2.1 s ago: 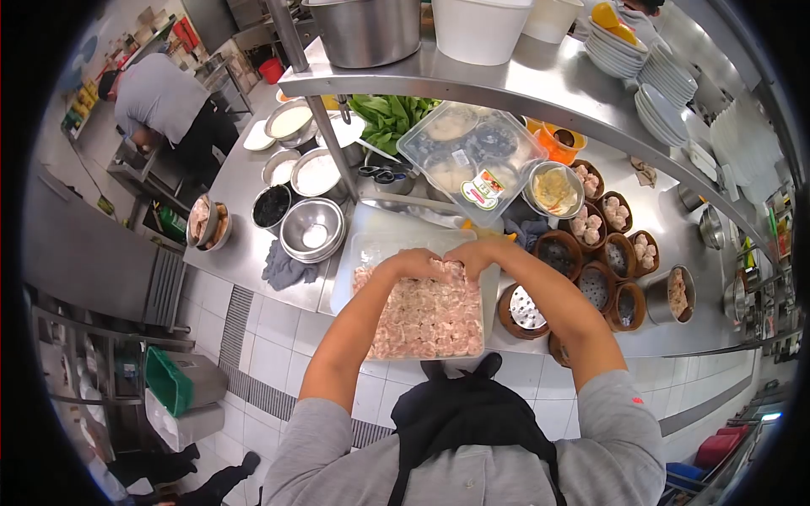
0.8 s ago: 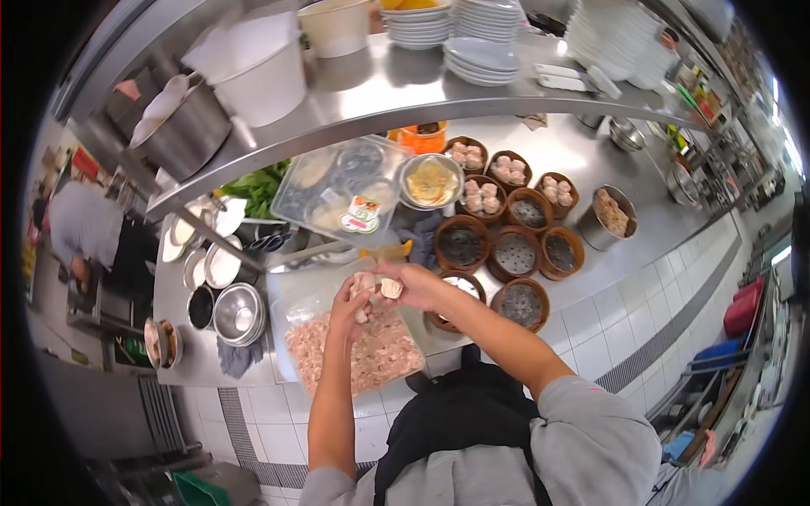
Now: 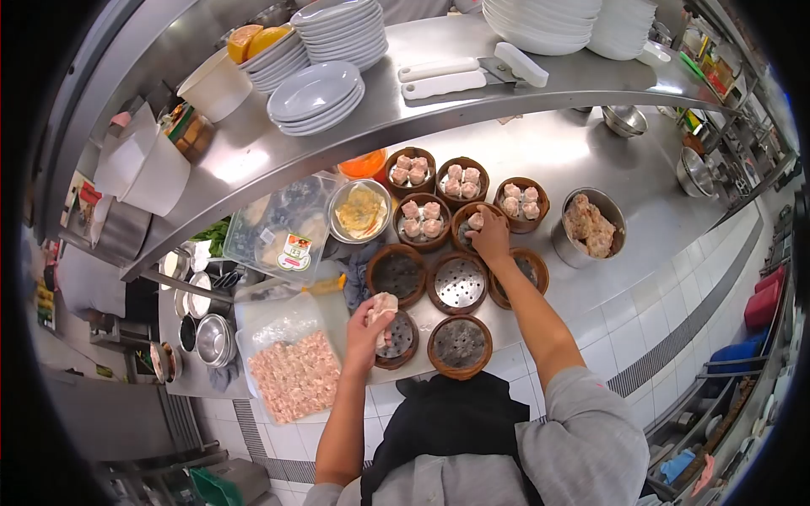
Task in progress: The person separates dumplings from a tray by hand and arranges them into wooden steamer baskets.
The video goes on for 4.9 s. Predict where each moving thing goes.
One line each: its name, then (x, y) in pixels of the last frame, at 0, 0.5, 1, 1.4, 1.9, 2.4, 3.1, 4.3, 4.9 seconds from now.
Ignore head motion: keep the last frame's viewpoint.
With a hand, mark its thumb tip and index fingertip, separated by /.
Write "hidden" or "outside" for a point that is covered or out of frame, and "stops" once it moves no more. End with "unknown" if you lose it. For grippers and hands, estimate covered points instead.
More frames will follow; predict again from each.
pink pork dumpling: hidden (469, 267) (495, 228) stops
pink pork dumpling: (381, 318) (447, 273) (450, 274) (442, 277) (456, 254) (478, 256) hidden (466, 234) (466, 234)
pink pork dumpling: (385, 305) (453, 271) (445, 258) (439, 263) (467, 262) (496, 260) hidden (486, 241) (486, 241)
left hand: (391, 311)/(384, 295) (463, 275)/(448, 258) (459, 252)/(445, 243) (450, 261)/(438, 248) (458, 252)/(451, 240) (478, 243)/(483, 238) (476, 234)/(480, 223) (266, 356)/(260, 345) (267, 356)/(260, 351)
right hand: (473, 226)/(481, 206) (467, 272)/(466, 255) (491, 229)/(493, 216) (483, 229)/(485, 209) (470, 267)/(472, 244) (501, 261)/(494, 242) (486, 245)/(487, 231) (274, 358)/(284, 338) (274, 363)/(279, 347)

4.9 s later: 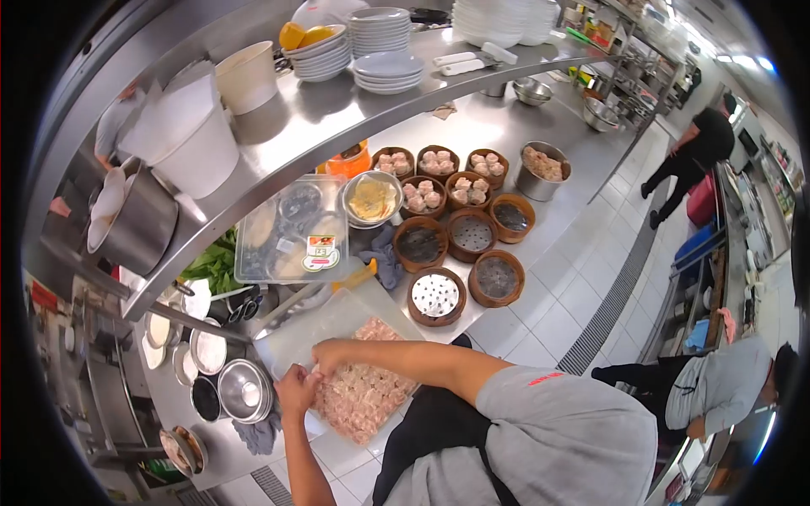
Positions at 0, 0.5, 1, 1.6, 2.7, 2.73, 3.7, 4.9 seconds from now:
pink pork dumpling: hidden hidden hidden (316, 342) (502, 209) stops
pink pork dumpling: hidden hidden hidden hidden (491, 236) (491, 236) (521, 210) (521, 210)
pink pork dumpling: hidden hidden hidden hidden (500, 258) (500, 257) (503, 218) (510, 219)
pink pork dumpling: hidden hidden hidden hidden (493, 241) (493, 241) (516, 224) (518, 222)
left hand: (321, 372)/(307, 375) (327, 378)/(308, 373) (327, 383)/(303, 369) (320, 348)/(314, 330) (506, 232)/(495, 227) (507, 231)/(495, 226) (508, 214)/(496, 209) (511, 219)/(508, 208)
right hand: (327, 381)/(324, 365) (332, 379)/(326, 366) (325, 380)/(310, 365) (330, 348)/(315, 330) (508, 213)/(508, 195) (511, 213)/(512, 194) (524, 219)/(521, 208) (521, 227)/(517, 213)

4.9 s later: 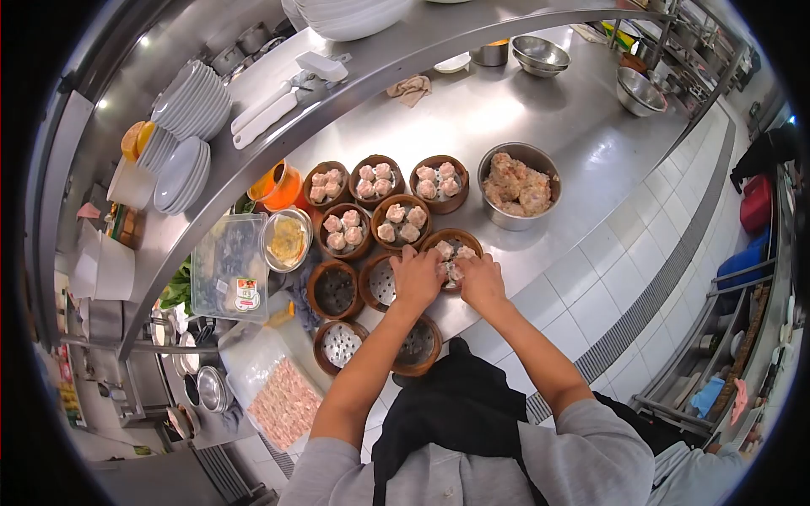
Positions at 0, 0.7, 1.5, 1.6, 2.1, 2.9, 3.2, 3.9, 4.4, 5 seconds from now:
pink pork dumpling: hidden hidden hidden hidden hidden hidden (280, 366) (248, 376) (307, 319) (319, 286)
pink pork dumpling: hidden hidden hidden hidden hidden hidden hidden (241, 369) (251, 362) (265, 362)
pink pork dumpling: hidden hidden hidden hidden hidden hidden hidden (249, 370) (264, 369) (275, 370)
pink pork dumpling: hidden hidden hidden hidden hidden hidden hidden (250, 381) (272, 380) (279, 382)
pink pork dumpling: hidden hidden hidden hidden hidden hidden hidden (256, 392) (279, 390) (285, 392)
left hand: (442, 271)/(438, 257) (318, 334)/(305, 322) (269, 390)/(264, 380) (267, 390)/(264, 382) (271, 389)/(269, 380) (266, 367)/(277, 372) (258, 362)/(275, 366) (244, 377)/(249, 364) (260, 378)/(266, 362) (273, 379)/(276, 359)
right hand: (458, 280)/(457, 260) (416, 310)/(413, 293) (274, 383)/(283, 368) (275, 382)/(285, 366) (274, 387)/(281, 364) (273, 374)/(284, 364) (259, 360)/(285, 360) (235, 361)/(239, 354) (300, 300)/(302, 302) (326, 291)/(313, 274)

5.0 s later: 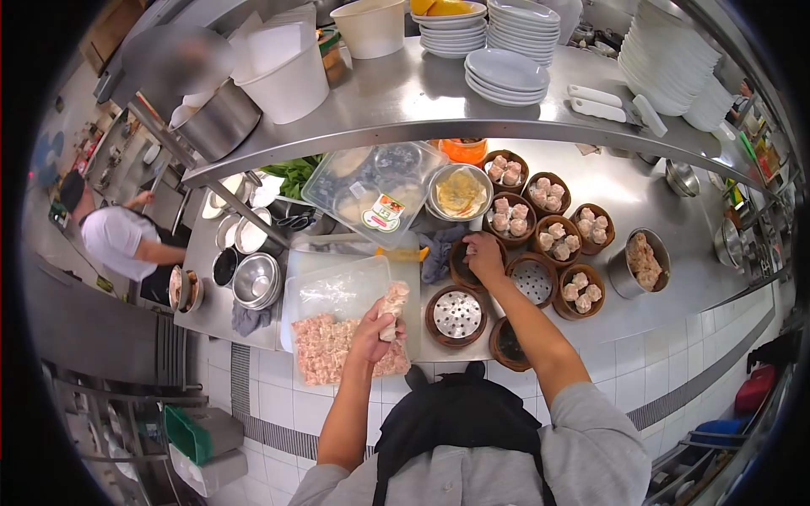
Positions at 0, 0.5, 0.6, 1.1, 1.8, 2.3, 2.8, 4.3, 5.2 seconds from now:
pink pork dumpling: (397, 291) (441, 286) (450, 291) (485, 273) (490, 256) stops
pink pork dumpling: (391, 304) (429, 291) (436, 294) (426, 285) (436, 285) (437, 288) (451, 291) (467, 264) (467, 264)
pink pork dumpling: (387, 318) (418, 297) (425, 298) (416, 291) (427, 290) (428, 293) (439, 293) (462, 300) (483, 269)
pink pork dumpling: (387, 331) (410, 304) (417, 303) (409, 297) (419, 297) (420, 299) (430, 297) (448, 288) (435, 301)
left hand: (389, 312)/(395, 293) (424, 302)/(425, 285) (432, 305)/(434, 288) (430, 296)/(427, 282) (438, 293)/(431, 279) (439, 297)/(434, 282) (447, 296)/(437, 284) (452, 285)/(449, 278) (451, 307)/(444, 286)
right hand: (466, 258)/(467, 237) (444, 301)/(441, 269) (447, 301)/(441, 279) (475, 279)/(478, 260) (488, 264)/(489, 245) (476, 255)/(472, 237) (457, 303)/(449, 277) (459, 301)/(466, 279) (481, 270)/(484, 256)

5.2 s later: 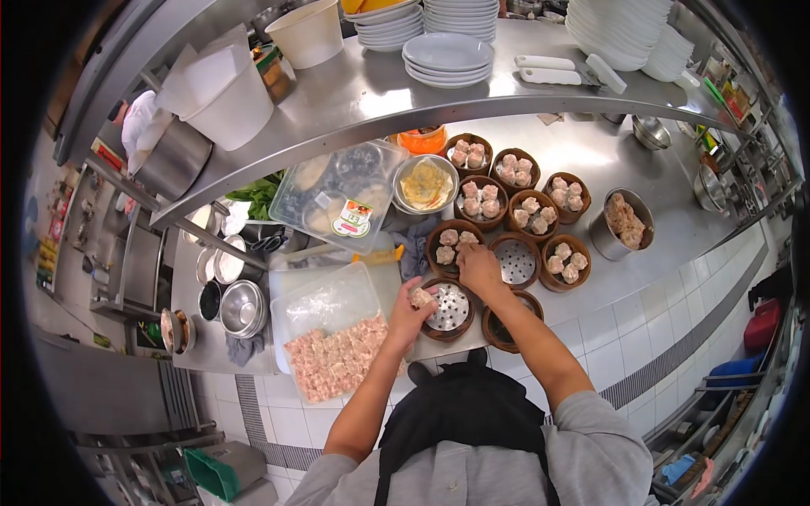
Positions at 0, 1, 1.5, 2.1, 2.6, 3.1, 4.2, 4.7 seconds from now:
pink pork dumpling: (420, 297) (525, 248) stops
pink pork dumpling: hidden hidden hidden (323, 333) (324, 329) (323, 329) (503, 250) (506, 248)
pink pork dumpling: hidden hidden hidden hidden hidden (305, 345) (338, 326) (394, 326)
pink pork dumpling: hidden hidden hidden hidden hidden hidden (338, 306) (394, 307)
left hand: (435, 301)/(425, 281) (330, 322)/(316, 302) (309, 348)/(300, 332) (309, 350)/(300, 335) (310, 355)/(302, 334) (310, 359)/(302, 334) (325, 298)/(342, 292) (387, 298)/(398, 292)
right hand: (460, 258)/(460, 244) (469, 268)/(472, 252) (312, 337)/(310, 320) (318, 346)/(317, 324) (318, 338)/(314, 324) (316, 336)/(313, 323) (508, 257)/(513, 238) (533, 258)/(523, 238)

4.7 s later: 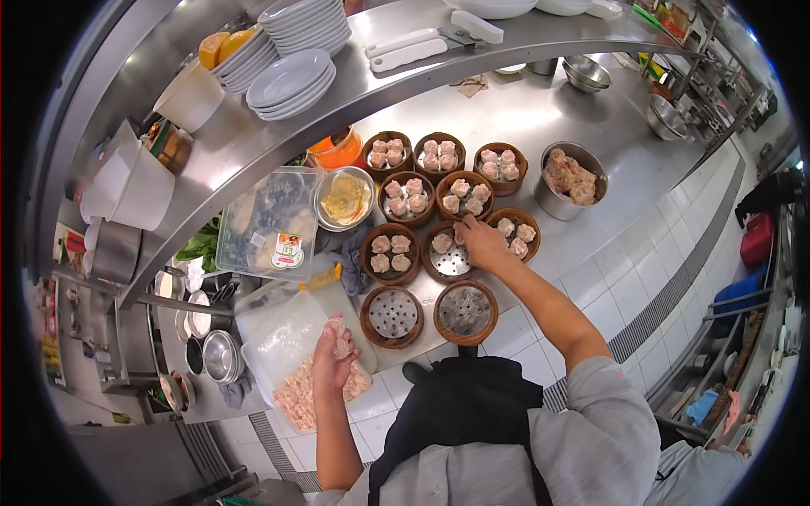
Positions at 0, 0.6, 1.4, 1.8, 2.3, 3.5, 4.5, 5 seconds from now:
pink pork dumpling: (342, 347) (411, 297) (439, 259) stops
pink pork dumpling: (335, 329) (421, 287) (472, 257) (462, 258) stops
pink pork dumpling: hidden hidden hidden hidden hidden (327, 349) (311, 332) (377, 308)
clump of pink dumplings: hidden hidden hidden hidden hidden (315, 357) (292, 335) (294, 339)
left hand: (325, 323)/(339, 312) (426, 306)/(419, 272) (447, 263)/(440, 247) (448, 264)/(445, 246) (409, 297)/(397, 276) (311, 350)/(313, 351) (292, 332)/(297, 333) (280, 332)/(297, 326)
right hand: (473, 244)/(457, 225) (441, 295)/(422, 268) (470, 258)/(470, 244) (464, 258)/(462, 247) (445, 276)/(440, 257) (325, 359)/(325, 343) (312, 339)/(296, 323) (380, 312)/(369, 295)

